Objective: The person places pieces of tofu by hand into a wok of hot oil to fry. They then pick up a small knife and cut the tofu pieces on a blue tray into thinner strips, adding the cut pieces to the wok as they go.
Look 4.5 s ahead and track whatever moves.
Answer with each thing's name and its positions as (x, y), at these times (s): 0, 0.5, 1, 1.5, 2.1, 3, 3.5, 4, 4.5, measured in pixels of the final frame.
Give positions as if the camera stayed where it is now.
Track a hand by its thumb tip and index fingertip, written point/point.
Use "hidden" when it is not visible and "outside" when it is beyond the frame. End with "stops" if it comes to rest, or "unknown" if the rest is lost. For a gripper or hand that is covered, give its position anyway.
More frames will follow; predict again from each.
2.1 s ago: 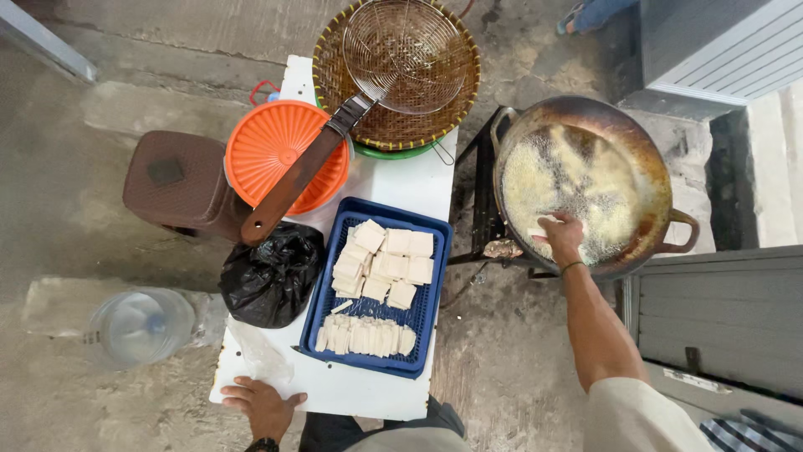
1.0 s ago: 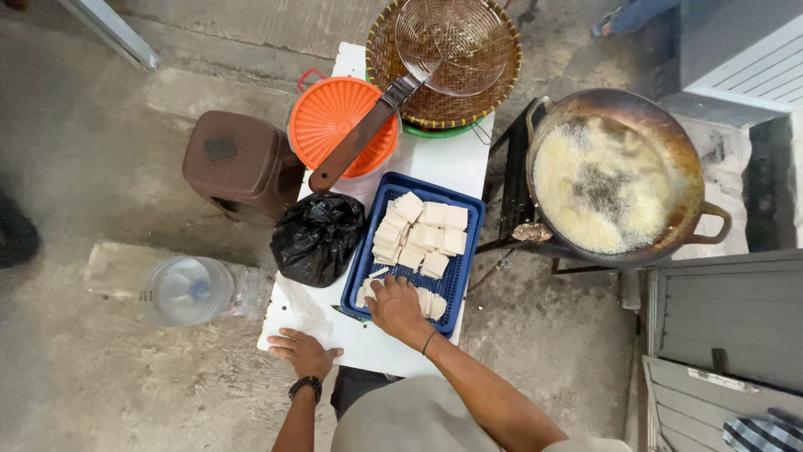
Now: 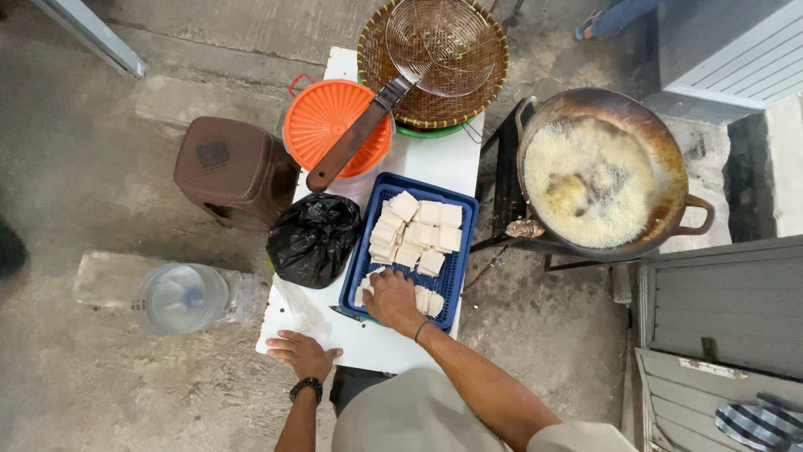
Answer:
left hand: (343, 347)/(275, 331) (343, 345)/(277, 331) (343, 347)/(278, 332) (343, 348)/(276, 335) (342, 351)/(276, 335) (335, 364)/(266, 347) (339, 358)/(274, 341) (343, 351)/(277, 335) (344, 349)/(276, 334)
right hand: (366, 293)/(374, 281) (374, 291)/(378, 287) (369, 306)/(371, 293) (376, 295)/(376, 285) (376, 283)/(373, 278) (563, 211)/(571, 199) (456, 280)/(455, 273) (392, 307)/(402, 291) (396, 300)/(408, 291)

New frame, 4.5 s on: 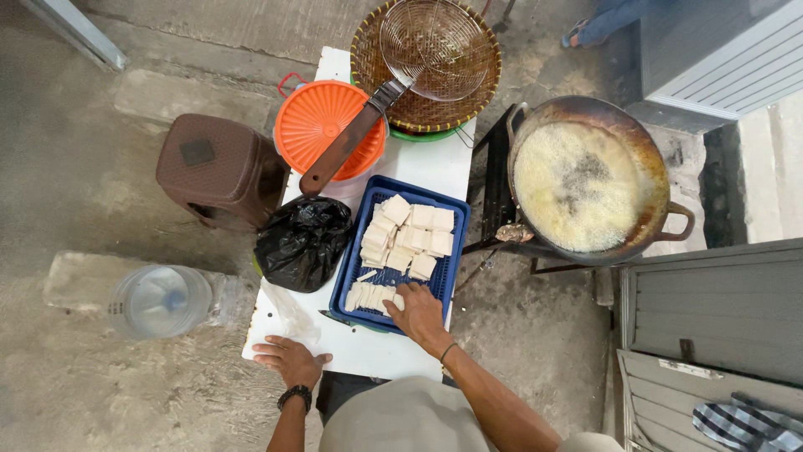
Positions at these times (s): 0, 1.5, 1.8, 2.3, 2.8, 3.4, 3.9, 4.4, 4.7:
bunch of white tofu slices: hidden (390, 297) (398, 300) (396, 304) (401, 287) (553, 224) hidden hidden hidden
left hand: (331, 353)/(262, 338) (332, 352)/(261, 336) (331, 352)/(262, 338) (331, 352)/(260, 339) (327, 359)/(258, 341) (320, 369)/(248, 350) (322, 371)/(252, 357) (329, 361)/(259, 345) (332, 356)/(263, 343)
right hand: (387, 303)/(398, 295) (389, 302)/(398, 294) (392, 306)/(392, 293) (389, 318)/(390, 297) (401, 295)/(399, 287) (548, 210)/(557, 205) (566, 199)/(572, 195) (374, 302)/(379, 279) (373, 310)/(377, 289)

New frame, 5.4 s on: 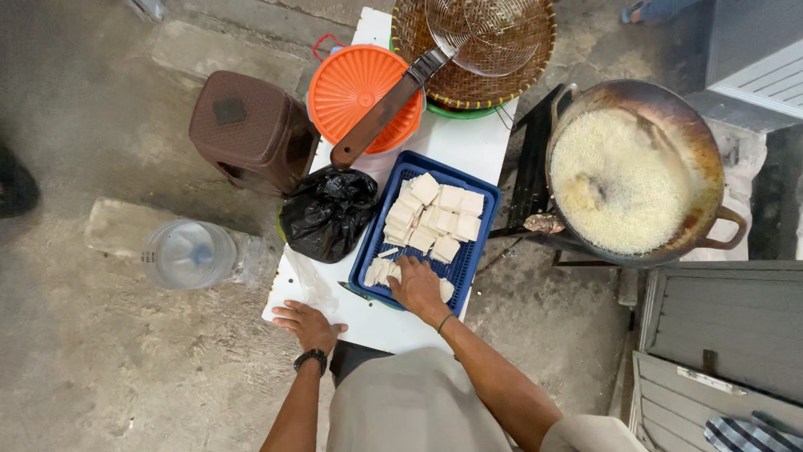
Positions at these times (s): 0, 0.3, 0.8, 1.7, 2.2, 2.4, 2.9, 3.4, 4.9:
bunch of white tofu slices: hidden (400, 273) (398, 278) (412, 273) (591, 219) hidden hidden hidden hidden
left hand: (347, 324)/(284, 303) (346, 323)/(283, 303) (346, 324)/(282, 303) (342, 328)/(278, 306) (333, 341)/(271, 313) (331, 343)/(272, 317) (339, 334)/(277, 310) (346, 327)/(282, 307) (346, 325)/(281, 304)
right hand: (392, 279)/(400, 263) (395, 275)/(397, 268) (395, 285)/(392, 275) (407, 274)/(405, 264) (588, 209)/(594, 199) (593, 209)/(603, 199) (471, 267)/(471, 259) (398, 282)/(412, 268) (373, 271)/(377, 258)

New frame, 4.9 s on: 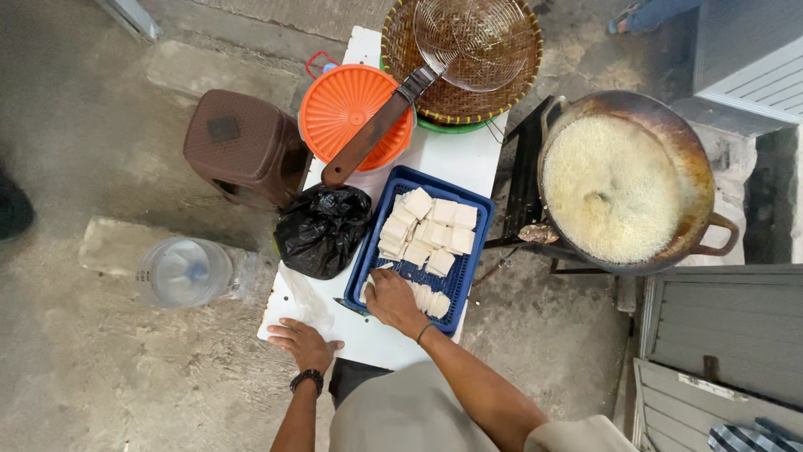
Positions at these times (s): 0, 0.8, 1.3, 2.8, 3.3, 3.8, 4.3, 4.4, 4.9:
bunch of white tofu slices: (366, 290) (366, 290) (371, 288) (371, 292) (379, 281) (460, 245) hidden hidden hidden
left hand: (343, 339)/(278, 320) (343, 339)/(278, 320) (344, 339)/(279, 321) (342, 340)/(276, 321) (340, 342)/(275, 323) (336, 343)/(269, 320) (331, 352)/(261, 325) (333, 353)/(264, 331) (341, 346)/(275, 326)
right hand: (369, 285)/(373, 272) (367, 279)/(373, 276) (375, 284)/(374, 281) (367, 306)/(363, 294) (382, 270)/(374, 270) (473, 242)/(463, 234) (590, 216)/(601, 206) (596, 209)/(611, 201) (453, 289)/(453, 281)

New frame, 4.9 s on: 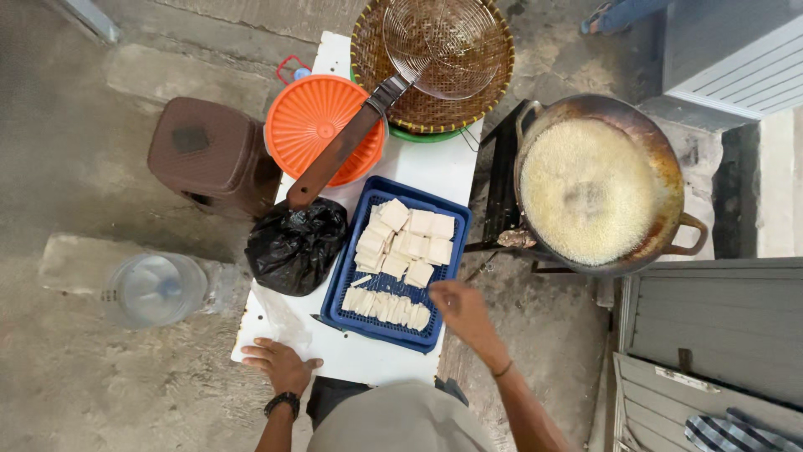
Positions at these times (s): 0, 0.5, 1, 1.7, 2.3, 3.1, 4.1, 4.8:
bunch of white tofu slices: (419, 318) hidden hidden (416, 317) (416, 314) (416, 314) (412, 313) (428, 287)
right hand: (434, 298)/(434, 290) (399, 308)/(410, 301) (406, 307)/(412, 300) (414, 308)/(415, 302) (426, 316)/(415, 303) (427, 314)/(415, 303) (426, 317)/(410, 305) (427, 290)/(427, 278)

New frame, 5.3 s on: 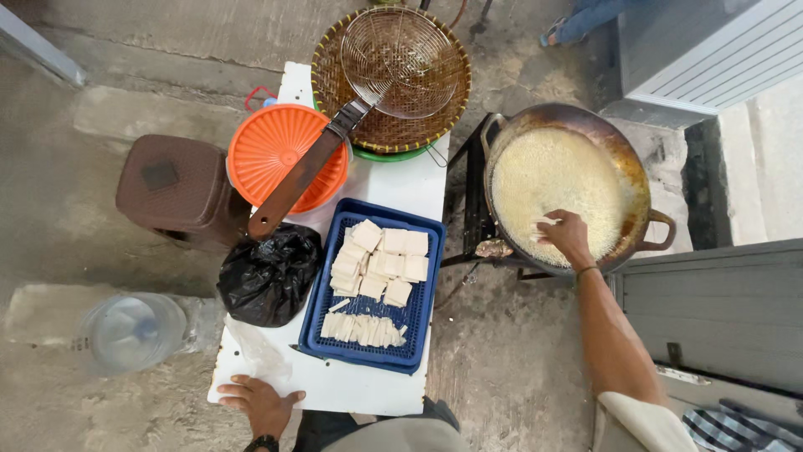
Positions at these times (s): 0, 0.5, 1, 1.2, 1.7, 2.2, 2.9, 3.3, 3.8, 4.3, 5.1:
bunch of white tofu slices: hidden hidden hidden hidden hidden hidden (389, 320) (387, 323) (387, 328) (386, 325) (410, 288)
left hand: (305, 393)/(231, 378) (306, 395)/(233, 381) (311, 384)/(235, 373) (314, 379)/(237, 370) (314, 379)/(241, 367) (313, 380)/(241, 367) (314, 379)/(242, 366) (313, 379)/(241, 367) (313, 378)/(240, 367) (312, 379)/(237, 369) (309, 386)/(232, 372)
right hand: (538, 223)/(543, 217) (538, 212)/(544, 208) (364, 329)/(380, 314) (366, 322)/(384, 314) (376, 313)/(386, 310) (385, 317)/(392, 310) (385, 318)/(389, 314) (391, 334)/(386, 317) (404, 332)/(384, 319) (392, 333)/(383, 320) (421, 281)/(413, 273)

